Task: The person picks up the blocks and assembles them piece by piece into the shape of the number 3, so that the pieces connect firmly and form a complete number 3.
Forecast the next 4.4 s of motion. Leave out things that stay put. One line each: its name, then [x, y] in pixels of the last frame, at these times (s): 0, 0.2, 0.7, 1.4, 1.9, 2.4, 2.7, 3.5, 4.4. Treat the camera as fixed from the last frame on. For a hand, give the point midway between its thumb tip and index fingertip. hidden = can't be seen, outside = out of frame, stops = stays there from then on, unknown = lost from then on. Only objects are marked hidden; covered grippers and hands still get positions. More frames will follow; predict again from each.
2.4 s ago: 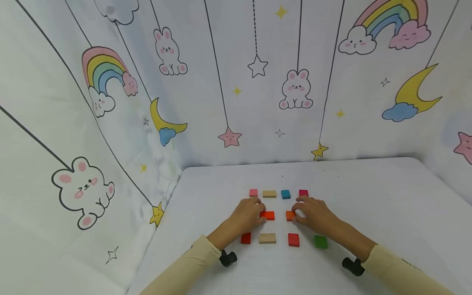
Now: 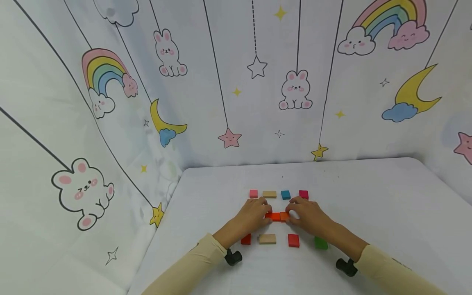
magenta square block: [303, 194] [303, 194] [303, 194] [303, 194] [303, 195] [303, 196] [301, 199] [295, 205] [288, 207]
right hand: [289, 221] [289, 221] [289, 220] [305, 193] [310, 194] [310, 197] [308, 201] [302, 206] [293, 210]

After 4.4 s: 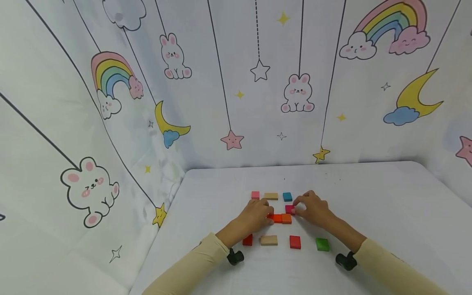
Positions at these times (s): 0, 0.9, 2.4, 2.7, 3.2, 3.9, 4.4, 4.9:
right hand: [295, 212] [294, 213] [292, 197] [293, 198] [293, 199] [292, 201] stops

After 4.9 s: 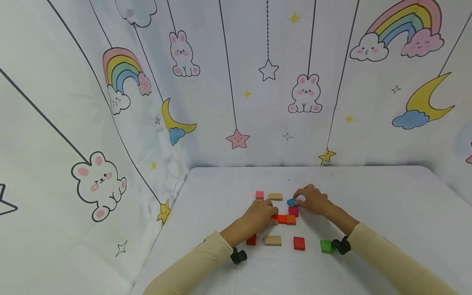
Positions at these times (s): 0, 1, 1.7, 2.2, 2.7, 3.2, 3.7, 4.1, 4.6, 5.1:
right hand: [296, 203] [280, 196] [280, 198] [282, 199] [283, 199] [284, 200] [284, 200] [279, 197] [267, 195] [263, 196]

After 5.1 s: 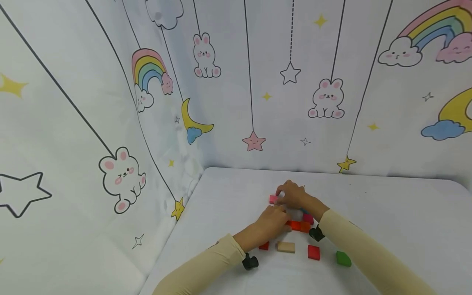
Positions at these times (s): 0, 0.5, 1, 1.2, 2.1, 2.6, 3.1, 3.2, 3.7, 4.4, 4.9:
light pink square block: [274, 199] [274, 199] [274, 199] [274, 199] [279, 201] [280, 202] stops
right hand: [278, 201] [278, 201] [278, 202] [278, 202] [283, 205] [285, 205] [286, 206] [286, 206] [286, 205] [287, 206] [290, 203]

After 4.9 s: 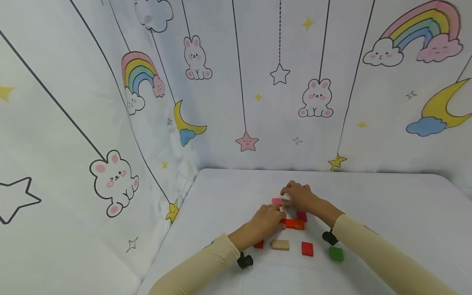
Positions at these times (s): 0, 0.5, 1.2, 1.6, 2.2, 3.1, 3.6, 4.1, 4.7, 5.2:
green square block: [336, 254] [336, 254] [336, 254] [336, 254] [336, 253] [324, 240] [313, 237] [307, 235] stops
right hand: [283, 202] [303, 210] [336, 239] [345, 255] [343, 258] [329, 246] [319, 243] [312, 242] stops

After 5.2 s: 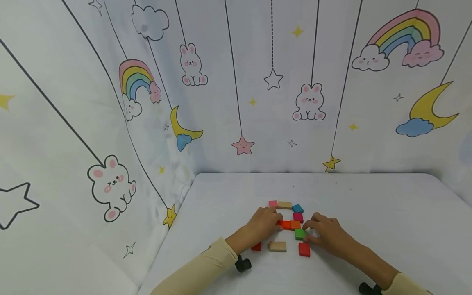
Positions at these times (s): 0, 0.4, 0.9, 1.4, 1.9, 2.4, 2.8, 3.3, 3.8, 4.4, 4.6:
right hand: [306, 241] [306, 241] [310, 237] [311, 245] [307, 254] stops

